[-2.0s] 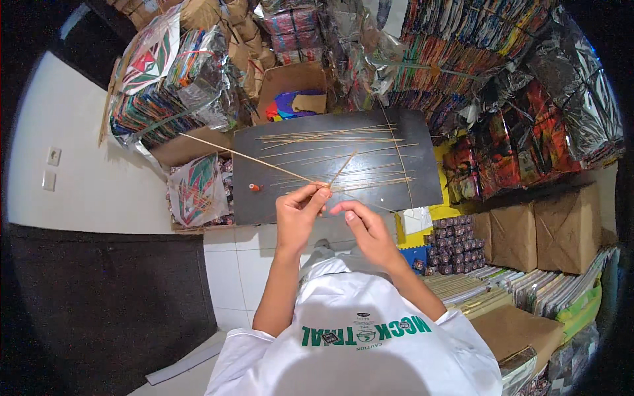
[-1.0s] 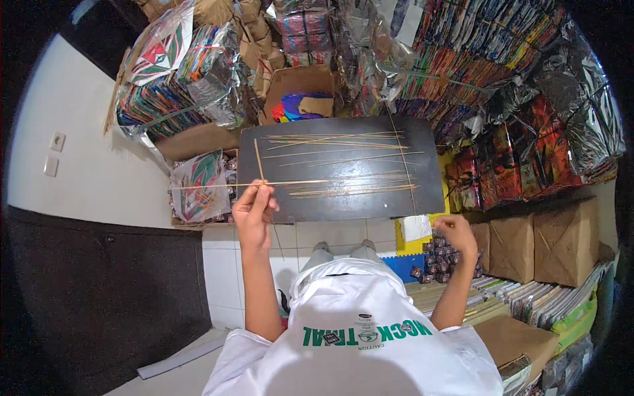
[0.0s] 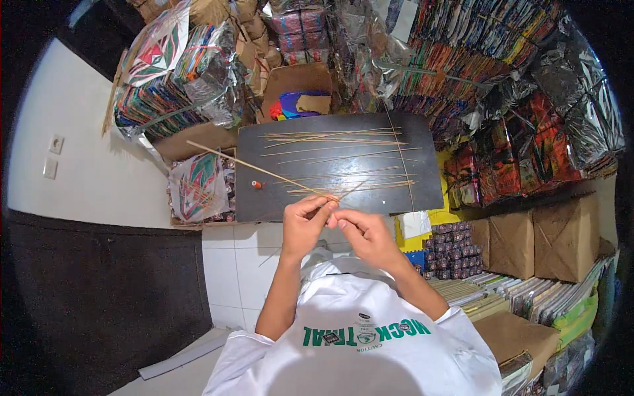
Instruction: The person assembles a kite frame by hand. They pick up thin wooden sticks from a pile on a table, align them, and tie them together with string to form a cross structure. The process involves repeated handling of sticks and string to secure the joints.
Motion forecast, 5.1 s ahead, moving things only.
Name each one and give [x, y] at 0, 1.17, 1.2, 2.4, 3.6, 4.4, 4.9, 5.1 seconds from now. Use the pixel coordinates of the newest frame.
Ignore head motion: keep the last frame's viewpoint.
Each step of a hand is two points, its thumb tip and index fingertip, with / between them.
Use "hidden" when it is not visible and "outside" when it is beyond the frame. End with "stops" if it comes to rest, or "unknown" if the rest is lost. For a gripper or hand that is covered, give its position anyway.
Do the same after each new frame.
crossed wooden stick kite frame: [334, 199] [334, 190] [339, 191] [277, 191] [340, 201] [287, 180] [210, 172] [222, 170]
left hand: [334, 205]/[336, 199] [327, 194]/[330, 190] [333, 196]/[336, 191] [278, 197]/[281, 192] [337, 205]/[341, 201] [285, 185]/[288, 176] [207, 178]/[209, 170] [221, 176]/[222, 168]
right hand: [344, 223]/[334, 223] [381, 213]/[380, 192] [373, 213]/[370, 191] [427, 219]/[426, 219] [353, 235]/[345, 233] [378, 237]/[372, 240] [419, 242]/[419, 242] [428, 246]/[427, 242]

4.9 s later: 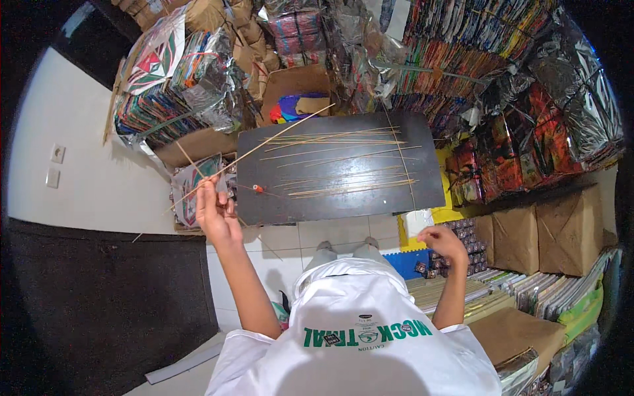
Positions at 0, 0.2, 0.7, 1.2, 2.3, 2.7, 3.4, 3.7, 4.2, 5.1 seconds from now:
crossed wooden stick kite frame: [209, 179] [220, 177] [333, 188] [335, 203] [255, 180] [327, 189] [267, 186] [240, 182] [289, 196] [228, 170]
thin red thread: [282, 197] [282, 196] hidden hidden hidden hidden hidden [284, 191] [279, 187] [271, 182]
left hand: [206, 185]/[208, 178] [219, 183]/[220, 175] [330, 192]/[335, 188] [334, 207]/[338, 202] [256, 184]/[259, 176] [322, 192]/[327, 185] [266, 190]/[268, 182] [240, 187]/[243, 179] [288, 203]/[290, 199] [229, 173]/[231, 165]
right hand: [421, 240]/[420, 240] [430, 244]/[429, 240] [347, 219]/[338, 208] [355, 223]/[345, 225] [432, 239]/[430, 238] [372, 218]/[370, 191] [408, 213]/[402, 210] [420, 225]/[414, 224] [466, 202]/[461, 201] [432, 243]/[433, 242]

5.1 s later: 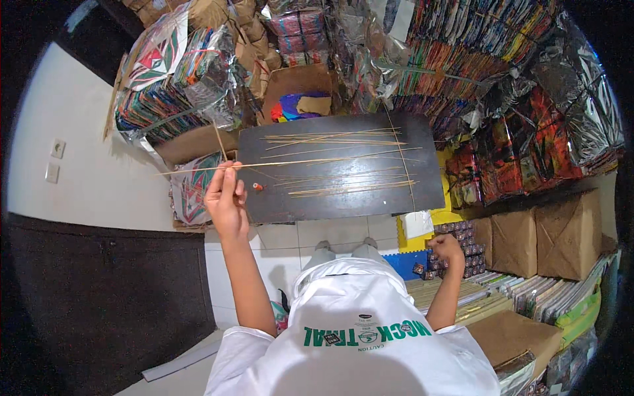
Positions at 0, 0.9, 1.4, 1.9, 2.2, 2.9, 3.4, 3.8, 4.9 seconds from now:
crossed wooden stick kite frame: [230, 166] [329, 186] [333, 208] [223, 184] [209, 182] [323, 181] [317, 182] [303, 183] [312, 180]
thin red thread: [272, 180] hidden hidden hidden [275, 200] hidden hidden hidden hidden
left hand: [231, 170]/[234, 161] [328, 190]/[332, 185] [332, 218]/[335, 215] [225, 189]/[226, 181] [211, 185]/[211, 178] [321, 187]/[324, 180] [315, 187]/[317, 179] [301, 187]/[305, 180] [306, 184]/[308, 176]
right hand: [432, 245]/[432, 244] [346, 221]/[336, 220] [406, 194]/[397, 200] [443, 230]/[441, 233] [457, 242]/[457, 241] [344, 214]/[333, 204] [351, 219]/[340, 218] [426, 201]/[419, 199] [390, 217]/[390, 195]

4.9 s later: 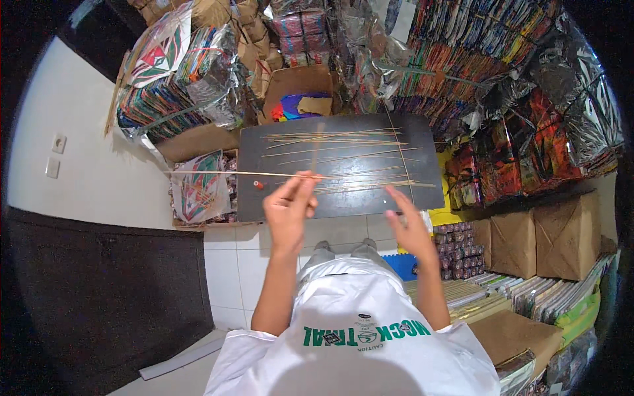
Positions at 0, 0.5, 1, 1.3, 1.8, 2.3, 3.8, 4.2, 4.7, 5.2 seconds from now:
crossed wooden stick kite frame: [313, 177] [334, 191] [292, 199] [215, 180] [312, 177] [320, 182] [311, 181] [324, 184] [340, 202] [270, 183]
left hand: [307, 181]/[309, 173] [333, 196]/[336, 190] [294, 203]/[300, 202] [217, 186]/[217, 177] [308, 181]/[310, 173] [319, 188]/[323, 183] [308, 184]/[311, 177] [321, 187]/[326, 182] [339, 208]/[342, 205] [272, 188]/[274, 179]
right hand: [390, 215]/[390, 193] [352, 213]/[341, 215] [426, 191]/[423, 193] [452, 223]/[452, 225] [388, 205]/[389, 184] [344, 225]/[333, 223] [394, 205]/[393, 187] [349, 220]/[338, 219] [380, 203]/[374, 204] [442, 203]/[441, 203]

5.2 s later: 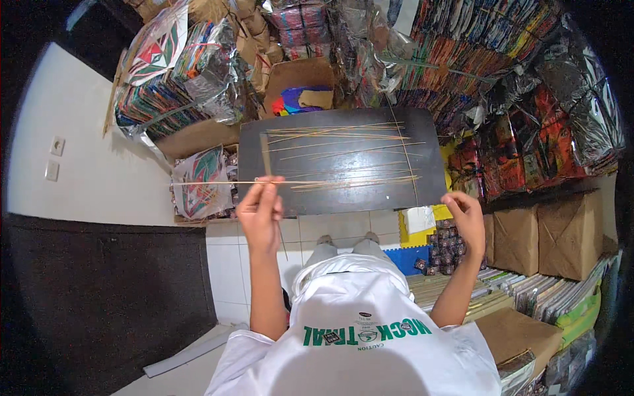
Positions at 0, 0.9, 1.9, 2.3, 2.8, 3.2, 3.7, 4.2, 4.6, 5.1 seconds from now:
crossed wooden stick kite frame: [269, 182] [334, 180] [285, 171] [295, 186] [317, 226] [325, 236] [324, 237] [305, 223] [301, 211] [306, 198]
left hand: [272, 187]/[273, 177] [332, 184]/[335, 176] [285, 175]/[288, 168] [290, 190]/[292, 185] [313, 228]/[318, 223] [322, 238]/[330, 233] [320, 239]/[327, 234] [301, 227]/[306, 221] [297, 214]/[301, 209] [302, 200]/[306, 195]
right hand: [446, 201]/[444, 200] [354, 214]/[343, 206] [414, 226]/[407, 225] [427, 201]/[421, 200] [441, 166]/[432, 168] [447, 158]/[437, 156] [439, 161]/[441, 150] [427, 193]/[420, 178] [426, 226]/[420, 228] [414, 226]/[409, 226]

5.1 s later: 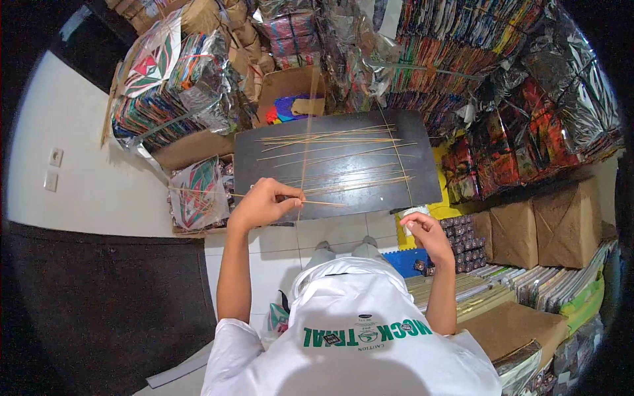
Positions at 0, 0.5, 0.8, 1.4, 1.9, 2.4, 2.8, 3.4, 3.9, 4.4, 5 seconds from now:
crossed wooden stick kite frame: [300, 201] [299, 189] [327, 199] [329, 201] [322, 186] [297, 216] [301, 214] [235, 169] [334, 186] [332, 187] [339, 185]
left hand: [297, 203]/[301, 198] [299, 191]/[302, 187] [323, 202]/[327, 195] [325, 206]/[331, 198] [318, 189]/[319, 181] [295, 224]/[303, 224] [293, 217]/[299, 211] [234, 172]/[236, 168] [331, 191]/[339, 180] [328, 190]/[334, 173] [335, 188]/[337, 183]
right hand: [408, 224]/[403, 225] [409, 234]/[408, 229] [360, 205]/[355, 185] [347, 202]/[341, 199] [337, 216]/[328, 211] [393, 202]/[385, 198] [431, 202]/[428, 203] [456, 240]/[459, 238] [341, 205]/[336, 178] [337, 190]/[334, 184] [347, 191]/[341, 187]

